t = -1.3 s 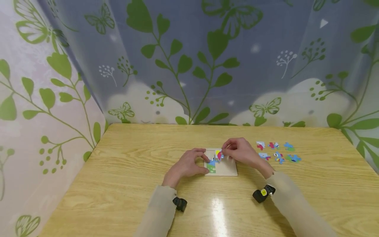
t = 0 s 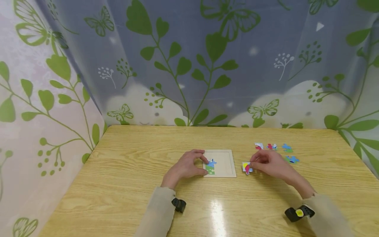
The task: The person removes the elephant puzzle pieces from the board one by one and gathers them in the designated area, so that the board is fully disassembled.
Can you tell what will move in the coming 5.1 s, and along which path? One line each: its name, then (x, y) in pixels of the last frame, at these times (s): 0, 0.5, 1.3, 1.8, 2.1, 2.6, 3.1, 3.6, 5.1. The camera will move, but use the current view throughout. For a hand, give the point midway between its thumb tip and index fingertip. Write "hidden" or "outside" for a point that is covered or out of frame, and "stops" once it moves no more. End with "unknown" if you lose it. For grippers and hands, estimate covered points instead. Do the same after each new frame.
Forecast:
yellow and red puzzle piece: (247, 167) (259, 170) (263, 170) stops
right hand: (247, 162) (259, 163) (262, 165) (263, 164) (259, 162) (242, 160) (225, 158) (215, 158) (212, 160)

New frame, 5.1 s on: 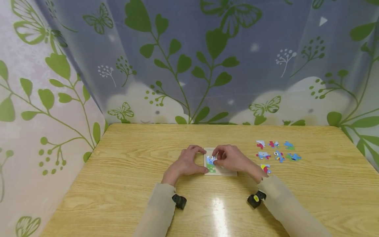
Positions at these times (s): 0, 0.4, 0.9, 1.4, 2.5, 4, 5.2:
blue puzzle piece: (211, 161) (211, 160) (211, 160) (211, 161) (231, 163) (270, 170) (284, 170)
right hand: (213, 158) (212, 157) (212, 157) (213, 157) (232, 159) (270, 163) (281, 165)

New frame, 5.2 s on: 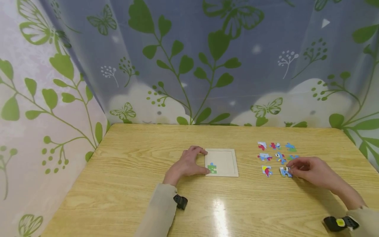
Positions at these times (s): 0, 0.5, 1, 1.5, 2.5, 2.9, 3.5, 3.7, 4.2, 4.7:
right hand: (282, 167) (281, 167) (282, 166) (280, 164) (246, 162) (235, 161) (221, 164) (219, 165) (216, 166) (215, 167)

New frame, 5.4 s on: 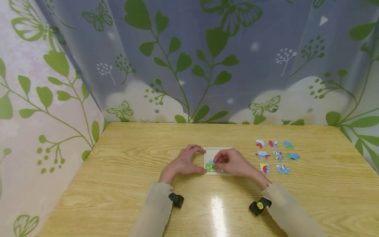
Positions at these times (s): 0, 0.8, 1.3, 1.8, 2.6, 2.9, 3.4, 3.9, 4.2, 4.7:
green puzzle piece: (210, 167) (221, 166) (233, 166) (244, 166) (266, 167) (274, 168) (287, 170) (296, 170) stops
right hand: (213, 163) (222, 160) (234, 160) (244, 160) (266, 160) (272, 162) (285, 163) (292, 163) stops

